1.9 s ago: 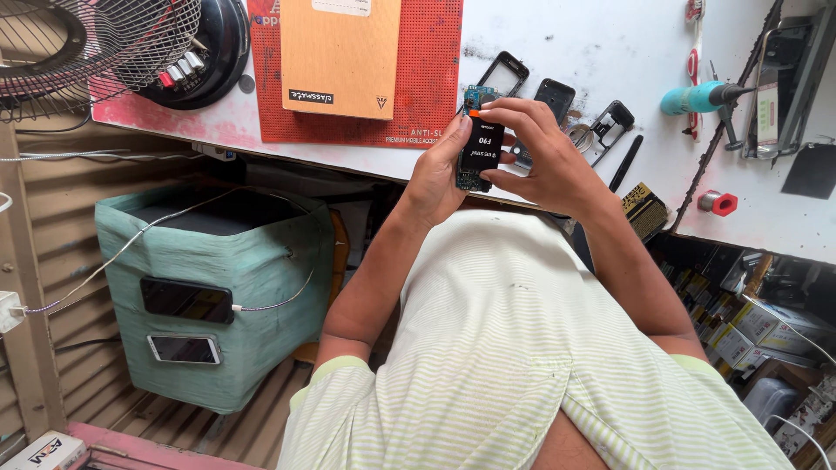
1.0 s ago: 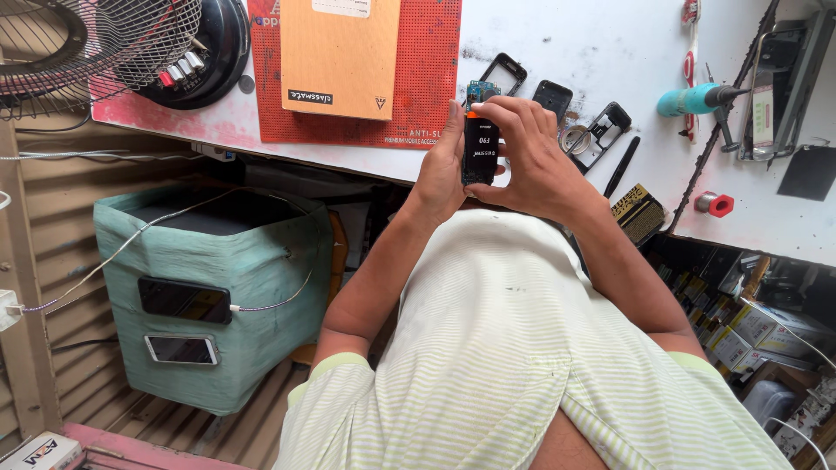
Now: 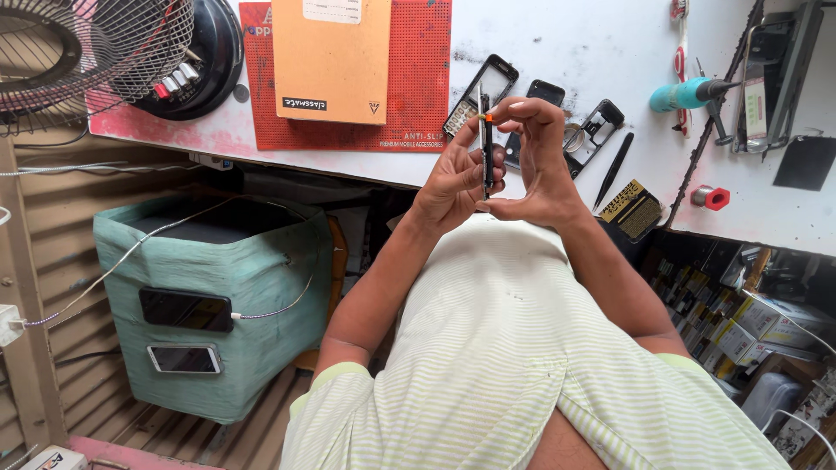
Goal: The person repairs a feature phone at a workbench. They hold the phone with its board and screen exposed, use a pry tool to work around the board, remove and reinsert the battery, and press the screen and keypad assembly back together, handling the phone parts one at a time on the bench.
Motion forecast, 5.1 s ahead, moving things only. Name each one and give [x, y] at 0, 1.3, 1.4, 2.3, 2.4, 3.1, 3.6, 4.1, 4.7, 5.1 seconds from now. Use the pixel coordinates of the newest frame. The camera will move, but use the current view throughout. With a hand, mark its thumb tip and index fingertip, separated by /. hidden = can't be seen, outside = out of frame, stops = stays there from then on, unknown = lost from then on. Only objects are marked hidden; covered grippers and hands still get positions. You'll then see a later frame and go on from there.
feature phone circuit board with screen: [483, 141] [497, 134] [497, 134] stops
right hand: [481, 208]/[517, 108] [514, 156]/[516, 146] stops

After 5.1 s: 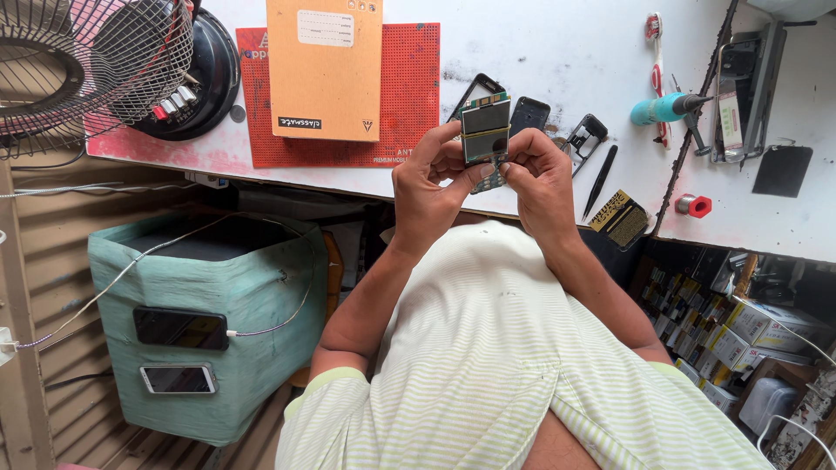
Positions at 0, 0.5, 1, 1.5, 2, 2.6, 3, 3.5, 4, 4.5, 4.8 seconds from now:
feature phone circuit board with screen: [487, 142] [487, 142] [486, 143] [484, 143] [481, 144] [481, 144] [481, 144] [479, 145] [483, 154] [486, 160] [488, 161]
left hand: [490, 167]/[472, 125] [490, 167]/[472, 125] [490, 168]/[471, 126] [488, 168]/[469, 124] [485, 170]/[466, 123] [485, 170]/[466, 123] [483, 170]/[466, 122] [482, 172]/[466, 121] [477, 180]/[474, 126] stops
right hand: [502, 167]/[505, 157] [502, 167]/[505, 157] [502, 168]/[504, 159] [501, 168]/[503, 157] [505, 172]/[503, 157] [507, 172]/[504, 158] [507, 171]/[503, 157] [511, 170]/[504, 158] [516, 203]/[514, 131] [490, 217]/[508, 130] [496, 215]/[512, 135]

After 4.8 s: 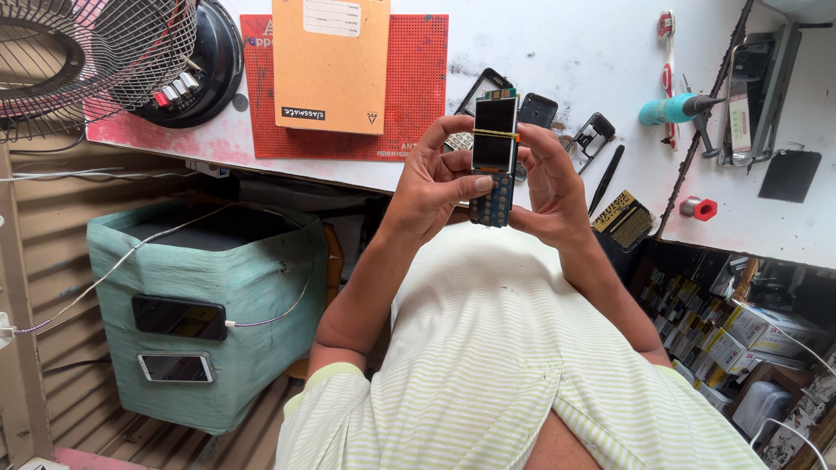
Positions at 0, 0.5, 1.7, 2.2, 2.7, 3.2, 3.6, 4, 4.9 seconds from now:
feature phone circuit board with screen: [494, 158] [495, 153] [496, 162] [494, 170] [485, 159] [487, 154] [486, 141] [476, 135] [478, 123]
yellow rubber band: [494, 133] [499, 138] [510, 146] [516, 148] [492, 138] [492, 137] [492, 128] [485, 122] [486, 120]
left hand: [484, 180]/[476, 124] [491, 177]/[478, 132] [491, 183]/[483, 140] [489, 188]/[483, 145] [483, 177]/[474, 134] [484, 173]/[474, 124] [486, 154]/[474, 100] [478, 147]/[468, 98] [481, 146]/[469, 94]
right hand: [500, 213]/[519, 132] [529, 148]/[538, 136] [544, 140]/[557, 123] [557, 133]/[568, 113] [512, 145]/[531, 134] [514, 135]/[516, 101] [512, 127]/[518, 96] [500, 124]/[508, 95] [504, 134]/[512, 131]

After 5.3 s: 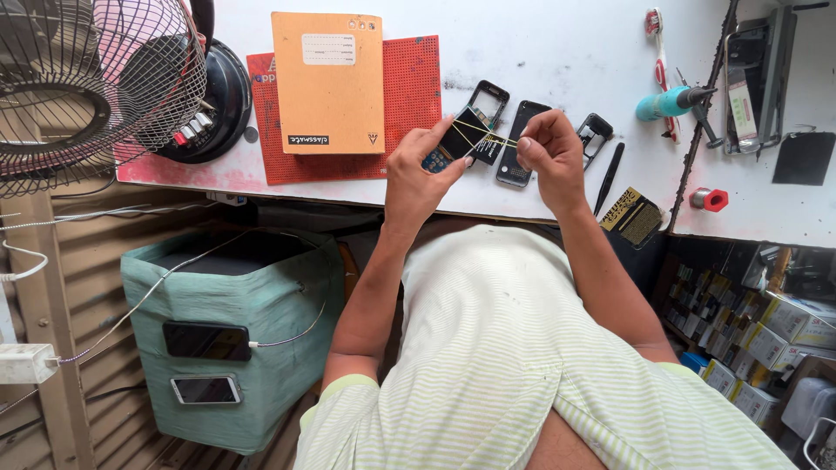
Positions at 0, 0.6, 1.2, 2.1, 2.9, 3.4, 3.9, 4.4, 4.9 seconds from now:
feature phone circuit board with screen: [452, 144] [486, 144] [471, 139] [418, 149] [459, 145] [461, 151] [466, 169] stops
yellow rubber band: [482, 137] [496, 141] [485, 133] [530, 83] stops
left hand: [468, 161]/[452, 112] [478, 178]/[479, 130] [473, 170]/[469, 120] [439, 165]/[411, 118] [478, 163]/[441, 119] [479, 169]/[443, 132] [489, 190]/[441, 160] [492, 187]/[444, 154] [492, 187]/[445, 155]
right hand: [518, 135]/[528, 129] [501, 122]/[496, 114] [511, 127]/[506, 131] [518, 114]/[521, 103] [507, 145]/[501, 123] [505, 171]/[498, 158] [523, 191]/[537, 179] [523, 178]/[536, 160] [522, 178]/[536, 160]

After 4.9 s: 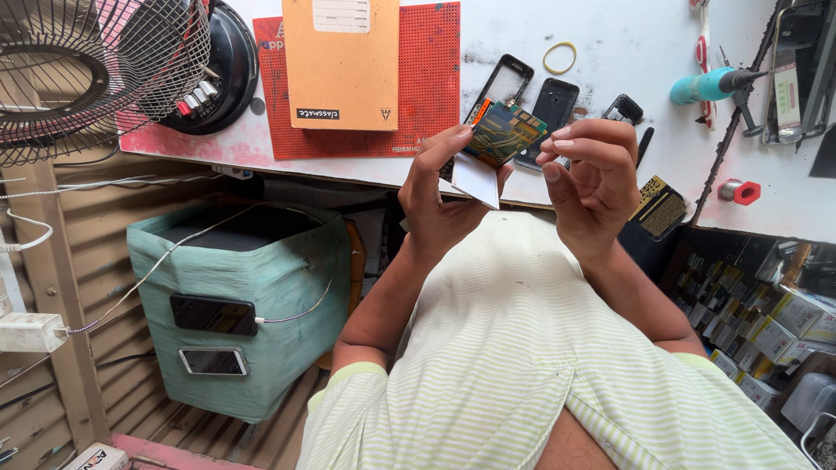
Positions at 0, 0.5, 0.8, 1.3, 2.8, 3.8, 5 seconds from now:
feature phone circuit board with screen: [490, 150] [491, 165] [493, 177] [500, 166] [504, 172] [499, 194] [491, 144]
left hand: [511, 172]/[464, 136] [512, 183]/[462, 149] [516, 192]/[467, 161] [520, 186]/[474, 150] [522, 191]/[478, 156] [521, 203]/[474, 173] [504, 166]/[473, 122]
right hand: [545, 164]/[561, 145] [550, 170]/[566, 152] [552, 175]/[571, 158] [552, 175]/[569, 154] [556, 174]/[582, 146] [554, 185]/[566, 158] [543, 130]/[537, 112]

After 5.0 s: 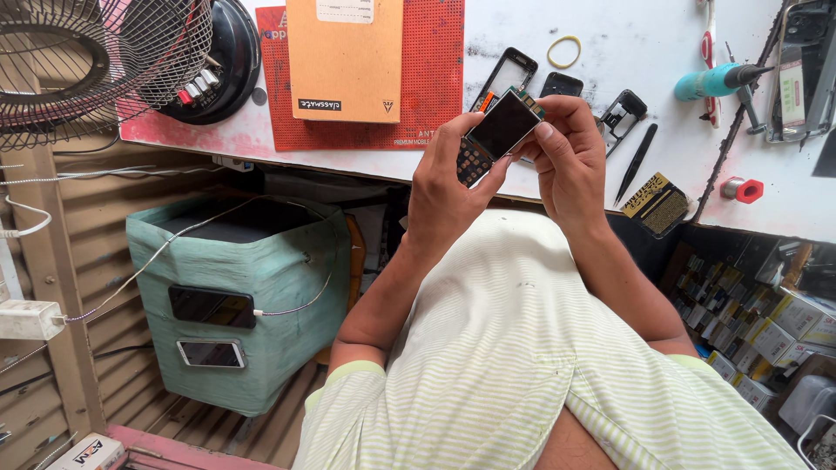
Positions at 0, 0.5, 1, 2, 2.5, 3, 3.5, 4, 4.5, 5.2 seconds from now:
feature phone circuit board with screen: [494, 137] [496, 139] [498, 138] [520, 156] [521, 154] [522, 148] [513, 154] [508, 153] [493, 145] [417, 128]
black and orange phone battery: [492, 106] [492, 106] [492, 106] [492, 106] [492, 106] [492, 106] [492, 106] [492, 106] [492, 106] [503, 119]
left hand: [506, 160]/[476, 115] [507, 162]/[478, 119] [508, 162]/[479, 118] [522, 195]/[501, 125] [523, 191]/[503, 123] [520, 185]/[502, 116] [504, 193]/[498, 124] [505, 186]/[504, 136] [502, 180]/[485, 100] [404, 133]/[407, 107]
right hand: [546, 124]/[540, 106] [551, 127]/[544, 110] [553, 126]/[545, 108] [582, 132]/[576, 111] [582, 129]/[580, 108] [583, 128]/[582, 101] [574, 131]/[573, 108] [558, 137]/[561, 113] [540, 130]/[541, 105] [505, 145]/[516, 98]

